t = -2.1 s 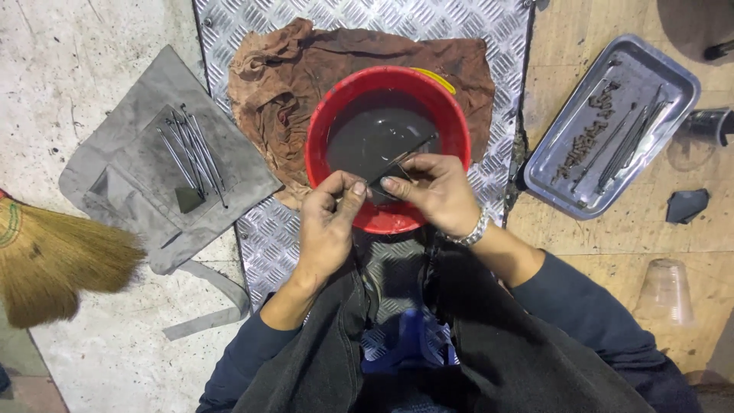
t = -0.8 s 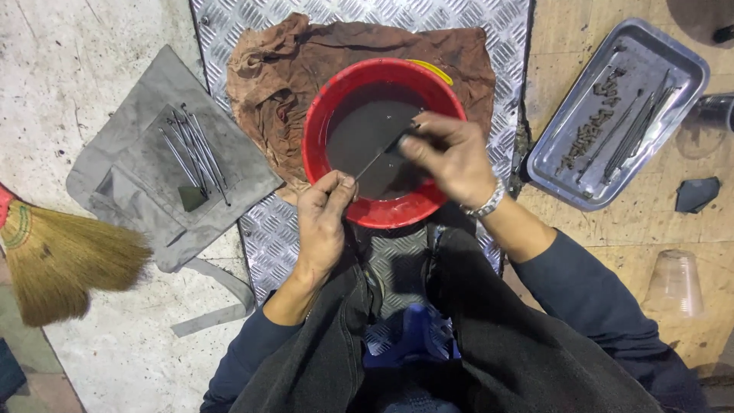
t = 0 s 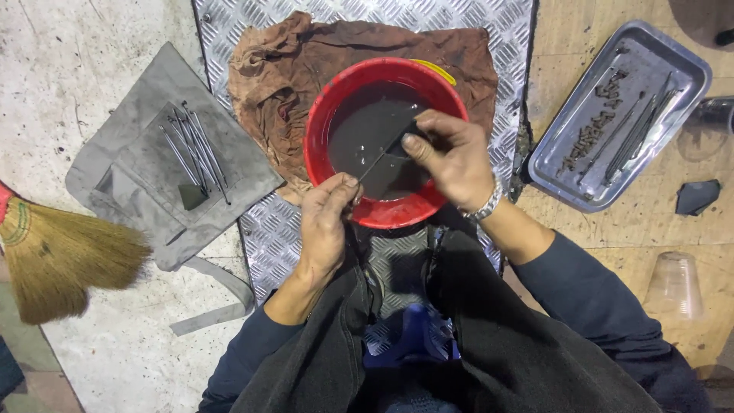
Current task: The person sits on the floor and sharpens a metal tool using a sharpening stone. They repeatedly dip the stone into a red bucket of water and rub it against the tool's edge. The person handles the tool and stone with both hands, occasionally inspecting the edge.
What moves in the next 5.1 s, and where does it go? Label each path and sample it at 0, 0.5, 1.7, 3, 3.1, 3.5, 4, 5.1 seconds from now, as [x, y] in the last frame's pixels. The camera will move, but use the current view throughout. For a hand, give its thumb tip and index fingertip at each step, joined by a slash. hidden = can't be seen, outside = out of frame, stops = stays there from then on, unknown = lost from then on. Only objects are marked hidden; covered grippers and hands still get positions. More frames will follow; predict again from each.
dark folded abrasive pad (sharpening stone): [407, 140] [377, 171] [389, 164] [405, 136] [404, 140] [405, 139] [389, 171] [401, 138]
left hand: [353, 182]/[358, 200] [351, 185]/[357, 203] [352, 186]/[350, 208] [354, 186]/[346, 210] [353, 187]/[344, 210] [354, 188]/[344, 212] [355, 189]/[346, 211] [354, 188]/[340, 213]
right hand: [396, 140]/[408, 137] [374, 171]/[383, 171] [381, 164]/[389, 166] [399, 135]/[402, 141] [396, 140]/[399, 146] [398, 140]/[402, 144] [380, 165]/[388, 174] [398, 141]/[401, 147]

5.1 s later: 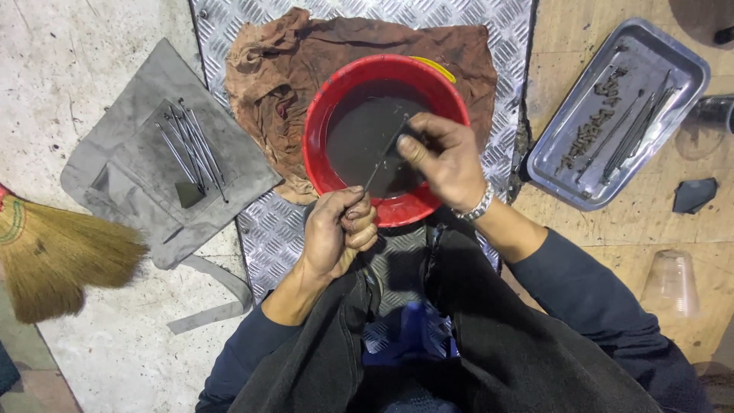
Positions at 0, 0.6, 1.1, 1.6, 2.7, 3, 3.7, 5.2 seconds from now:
thin metal spoke: [381, 162] [380, 159] [382, 162] [382, 163] [384, 159] [380, 162] [369, 145] [382, 165]
dark folded abrasive pad (sharpening stone): [403, 139] [401, 149] [405, 135] [405, 136] [385, 171] [409, 148] [412, 112] [418, 145]
left hand: [355, 188]/[341, 214] [357, 184]/[347, 210] [357, 189]/[345, 216] [357, 188]/[345, 217] [359, 186]/[345, 215] [358, 187]/[343, 215] [356, 184]/[347, 165] [371, 190]/[383, 186]
right hand: [399, 142]/[402, 148] [390, 150]/[393, 155] [399, 135]/[402, 142] [396, 136]/[401, 145] [376, 170]/[382, 176] [393, 149]/[396, 153] [415, 144]/[405, 131] [391, 141]/[397, 159]

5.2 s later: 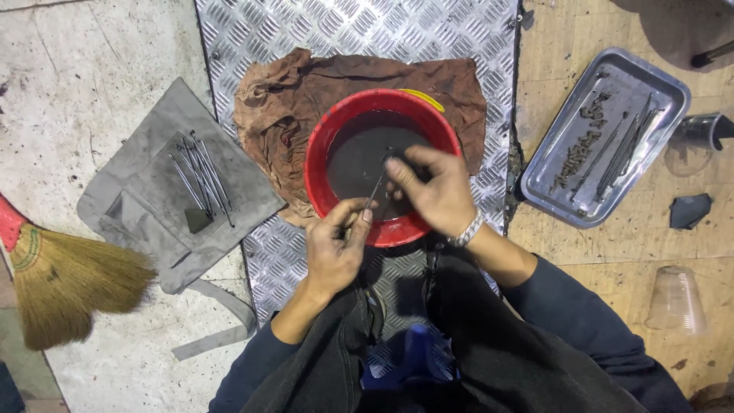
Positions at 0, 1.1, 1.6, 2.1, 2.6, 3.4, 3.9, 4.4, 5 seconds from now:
thin metal spoke: [376, 188] [372, 188] [371, 188] [371, 188] [352, 170] [364, 156] [376, 164] stops
dark folded abrasive pad (sharpening stone): [409, 169] [406, 158] [399, 155] [399, 158] [391, 156] [398, 140] [407, 136] [407, 130] [414, 146]
left hand: [367, 212]/[377, 207] [361, 213]/[374, 216] [361, 212]/[372, 212] [361, 212]/[368, 212] [347, 197]/[349, 195] [360, 178]/[362, 173] [372, 193]/[373, 188] [374, 189]/[377, 194] [369, 198]/[376, 193]
right hand: [384, 165]/[390, 182] [385, 153]/[389, 177] [377, 150]/[383, 173] [381, 155]/[387, 180] [402, 161]/[393, 152] [383, 140]/[380, 141] [390, 135]/[386, 135] [389, 129]/[386, 130] [396, 145]/[394, 137]

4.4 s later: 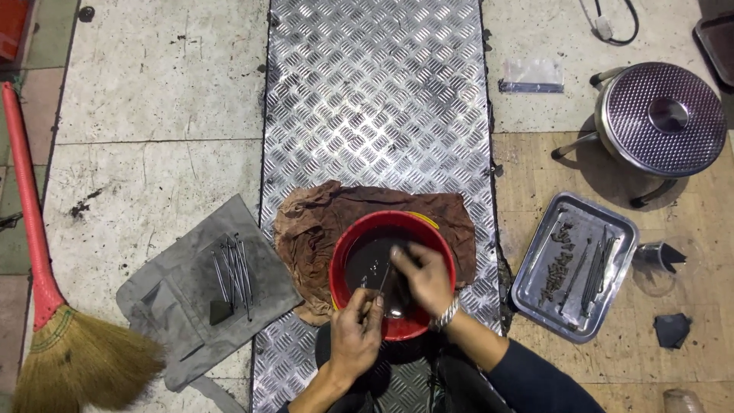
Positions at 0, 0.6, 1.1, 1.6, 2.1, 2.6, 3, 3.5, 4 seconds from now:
dark folded abrasive pad (sharpening stone): [407, 258] [413, 267] [408, 270] [405, 277] [400, 282] [398, 288] [402, 272] [402, 277] [395, 296]
left hand: [382, 300]/[385, 304] [379, 304]/[384, 302] [381, 309]/[383, 309] [378, 311]/[382, 312] [373, 308]/[378, 311] stops
right hand: [394, 256]/[392, 258] [399, 265]/[397, 260] [391, 270]/[393, 266] [386, 275]/[389, 272] [386, 275]/[389, 278] [380, 283]/[383, 290] [388, 265]/[388, 274] [392, 268]/[394, 277] [377, 291]/[379, 297]

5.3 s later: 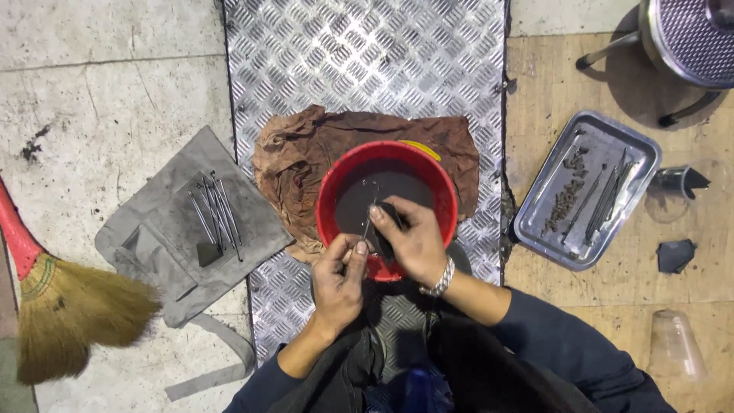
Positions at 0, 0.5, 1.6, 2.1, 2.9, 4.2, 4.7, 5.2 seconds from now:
dark folded abrasive pad (sharpening stone): [389, 223] [394, 207] [388, 207] [385, 219] [392, 204] [395, 207] [390, 220] [400, 204]
right hand: [369, 210]/[371, 223] [377, 196]/[380, 212] [373, 190]/[372, 213] [366, 201]/[366, 225] [379, 185]/[375, 208] [388, 186]/[372, 212] [377, 204]/[381, 227] [383, 190]/[385, 207]

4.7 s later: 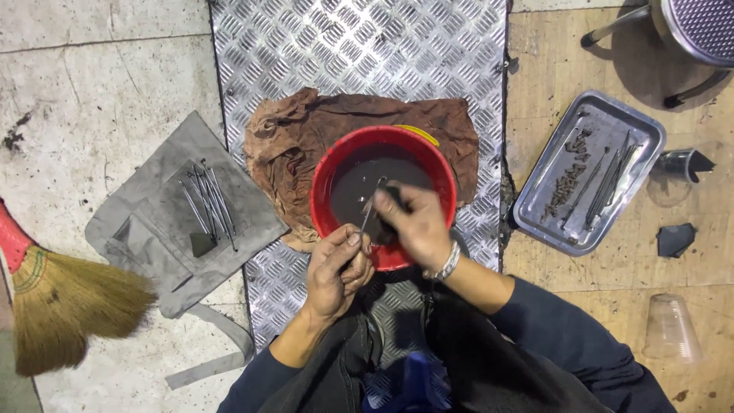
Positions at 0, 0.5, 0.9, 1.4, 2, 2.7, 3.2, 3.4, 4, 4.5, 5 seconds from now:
thin metal spoke: [367, 215] [372, 213] [389, 193] [355, 185] [344, 205] [364, 191] [369, 205] [373, 201] [368, 206] stops
dark folded abrasive pad (sharpening stone): [389, 206] [398, 190] [433, 161] [385, 218] [396, 193] [408, 185] [397, 203] [407, 175] [390, 198] [398, 183] [397, 176]
left hand: [355, 235]/[365, 249] [351, 226]/[379, 241] [354, 228]/[375, 244] [376, 239]/[380, 248] [318, 232]/[323, 213] [353, 224]/[368, 228] [359, 233]/[373, 241] [363, 235]/[377, 244] [359, 233]/[370, 232] [351, 233]/[363, 244] [353, 233]/[364, 245]
right hand: [375, 191]/[379, 214] [381, 176]/[384, 193] [422, 146]/[412, 157] [363, 219]/[367, 229] [407, 200]/[409, 203] [394, 174]/[386, 183] [369, 195]/[375, 198] [387, 167]/[389, 178] [371, 188]/[377, 201] [375, 177]/[382, 199] [375, 170]/[385, 195]

